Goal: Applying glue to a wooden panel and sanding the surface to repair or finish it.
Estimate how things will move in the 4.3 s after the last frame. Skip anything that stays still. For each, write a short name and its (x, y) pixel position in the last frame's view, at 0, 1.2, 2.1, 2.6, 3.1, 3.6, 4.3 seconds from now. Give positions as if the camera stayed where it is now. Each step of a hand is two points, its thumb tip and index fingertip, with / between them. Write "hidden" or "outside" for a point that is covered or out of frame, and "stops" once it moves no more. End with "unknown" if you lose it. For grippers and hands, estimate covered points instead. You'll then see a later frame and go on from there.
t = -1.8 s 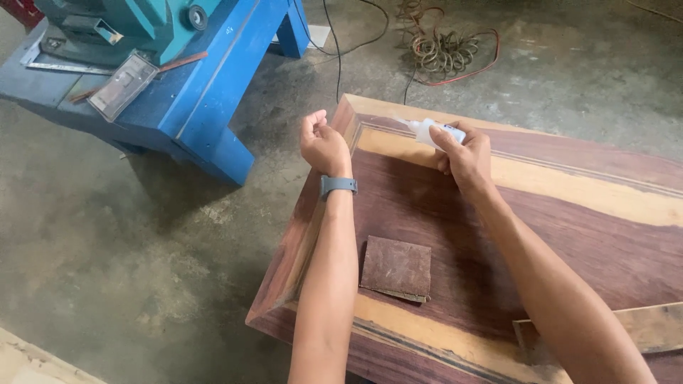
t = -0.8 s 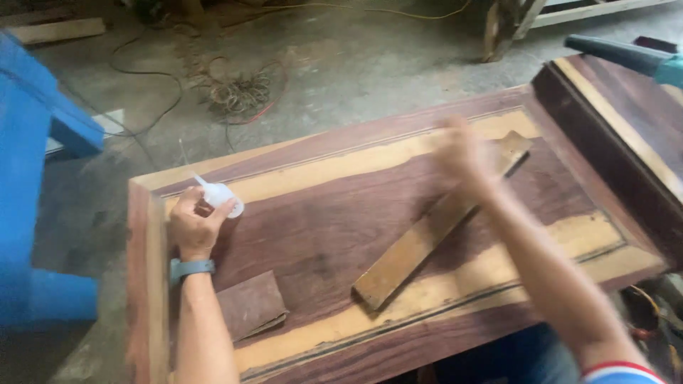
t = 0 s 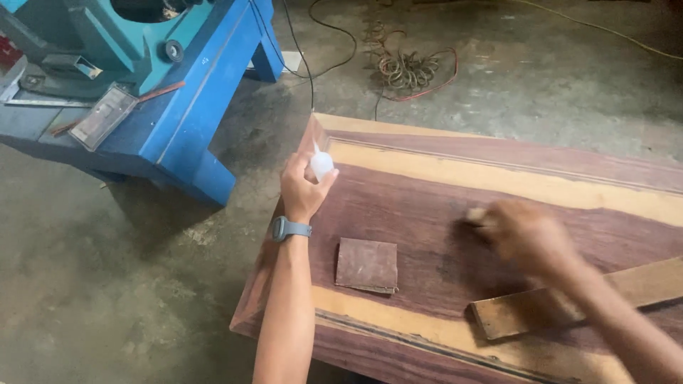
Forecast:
wooden sanding block: (491, 222) (390, 132) (381, 225) (377, 173) (381, 206) (377, 156) (370, 169)
left hand: (336, 172)/(319, 157) (345, 182)/(309, 145) stops
right hand: (492, 232)/(495, 226) (385, 139)/(397, 140) (389, 219)/(388, 215) (381, 181)/(386, 178) (386, 208)/(390, 202) (377, 172)/(382, 167) (371, 183)/(373, 181)

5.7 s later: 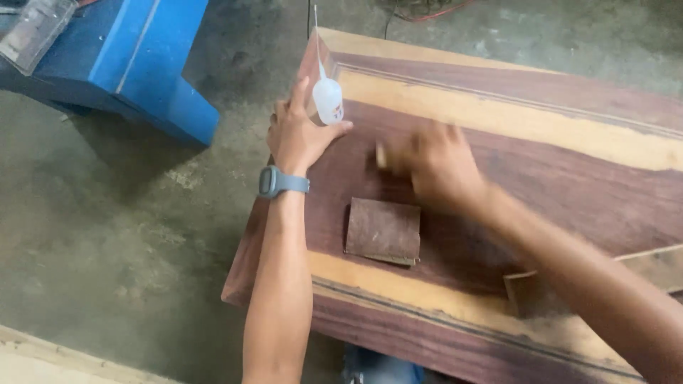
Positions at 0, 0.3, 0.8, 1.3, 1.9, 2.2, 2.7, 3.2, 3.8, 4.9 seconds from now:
white plastic glue bottle: (328, 100) (322, 91) (320, 89) (326, 101) (325, 95) (325, 88) (299, 91) (279, 82) (279, 91) (365, 90)
wooden sanding block: (398, 160) (397, 170) (384, 97) (386, 147) (388, 96) (403, 106) (366, 101) (357, 156) (347, 96) (578, 165)
left hand: (347, 123)/(301, 72) (347, 122)/(300, 73) (346, 121)/(301, 74) (346, 123)/(301, 75) (346, 123)/(302, 75) (346, 121)/(305, 74) (325, 95)/(297, 82) (310, 92)/(292, 95) (305, 95)/(292, 98) (392, 107)/(358, 79)
right hand: (403, 142)/(404, 132) (395, 169)/(392, 161) (387, 119)/(393, 114) (384, 149)/(387, 143) (385, 109)/(388, 102) (400, 120)/(399, 113) (360, 110)/(365, 103) (356, 149)/(358, 140) (343, 103)/(346, 97) (439, 168)/(430, 96)

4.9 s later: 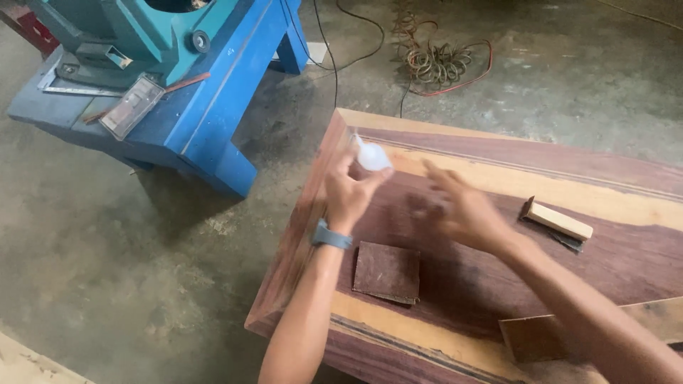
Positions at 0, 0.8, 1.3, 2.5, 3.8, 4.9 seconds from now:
white plastic glue bottle: (372, 158) (485, 140) (475, 148) (453, 151) (449, 155) (427, 140)
folded brown sandpaper: (387, 272) (387, 272) (387, 272) (387, 272) (387, 219) (387, 224)
left hand: (394, 171)/(368, 149) (386, 194)/(390, 178) (392, 195)/(394, 178) (389, 198)/(393, 173) (385, 225)/(389, 214) (384, 229)/(387, 221)
right hand: (438, 223)/(426, 163) (496, 137)/(484, 134) (487, 141)/(481, 147) (449, 149)/(459, 152) (443, 152)/(454, 155) (421, 141)/(430, 141)

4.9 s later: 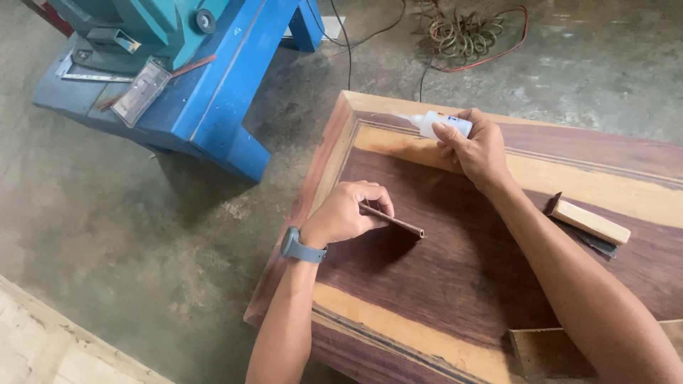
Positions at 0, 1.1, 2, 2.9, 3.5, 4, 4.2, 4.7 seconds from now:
white plastic glue bottle: (441, 125) (464, 133) (464, 134) (470, 134) (506, 118) (510, 114) stops
folded brown sandpaper: (391, 220) (388, 218) (389, 218) (387, 217) (390, 171) (393, 108) (384, 98) (384, 126)
left hand: (388, 225)/(391, 217) (387, 224)/(388, 217) (388, 225)/(389, 217) (387, 225)/(390, 217) (387, 172)/(388, 157) (391, 114)/(390, 104) (380, 106)/(376, 94) (381, 134)/(385, 117)
right hand: (434, 126)/(445, 127) (457, 129)/(471, 132) (460, 129)/(473, 133) (464, 130)/(477, 134) (514, 109)/(516, 125) (520, 106)/(517, 123) stops

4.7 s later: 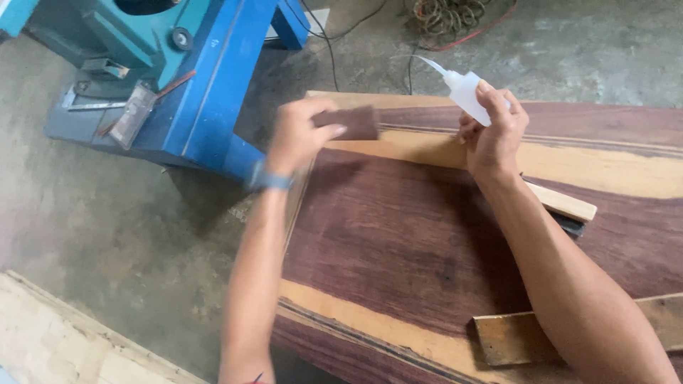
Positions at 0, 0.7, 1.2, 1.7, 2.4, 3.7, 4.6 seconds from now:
folded brown sandpaper: (346, 124) (351, 188) (344, 149) (340, 136) (341, 145) (340, 128) (338, 141)
left hand: (343, 133)/(343, 116) (354, 216)/(371, 182) (348, 179)/(361, 146) (361, 164)/(366, 137) (341, 160)/(357, 129) (345, 155)/(355, 118) (344, 154)/(357, 127)

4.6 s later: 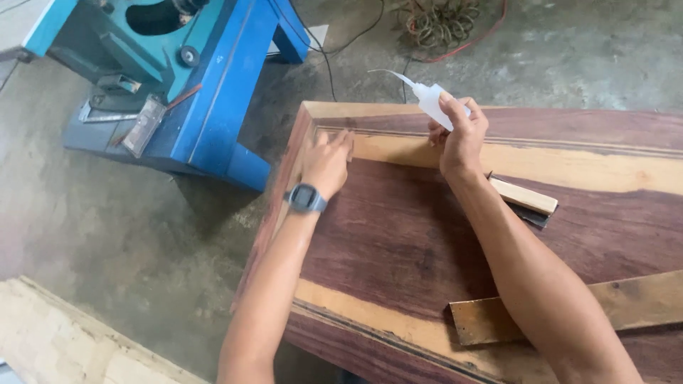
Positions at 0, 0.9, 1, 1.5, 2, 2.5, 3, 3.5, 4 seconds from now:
white plastic glue bottle: (438, 105) (438, 102) (440, 104) (439, 104) (437, 105) (399, 125) (387, 126) (394, 131) (390, 132)
folded brown sandpaper: (332, 145) (333, 124) (336, 140) (339, 146) (298, 142) stops
left hand: (337, 156)/(349, 132) (342, 138)/(352, 115) (344, 151)/(355, 128) (348, 152)/(358, 129) (289, 171)/(290, 136) (293, 160)/(289, 130) stops
right hand: (444, 94)/(448, 111) (446, 94)/(451, 110) (446, 94)/(450, 109) (445, 94)/(448, 110) (441, 96)/(446, 107) (397, 121)/(407, 120) (379, 125)/(392, 125) (385, 126)/(400, 126) (381, 128)/(398, 127)

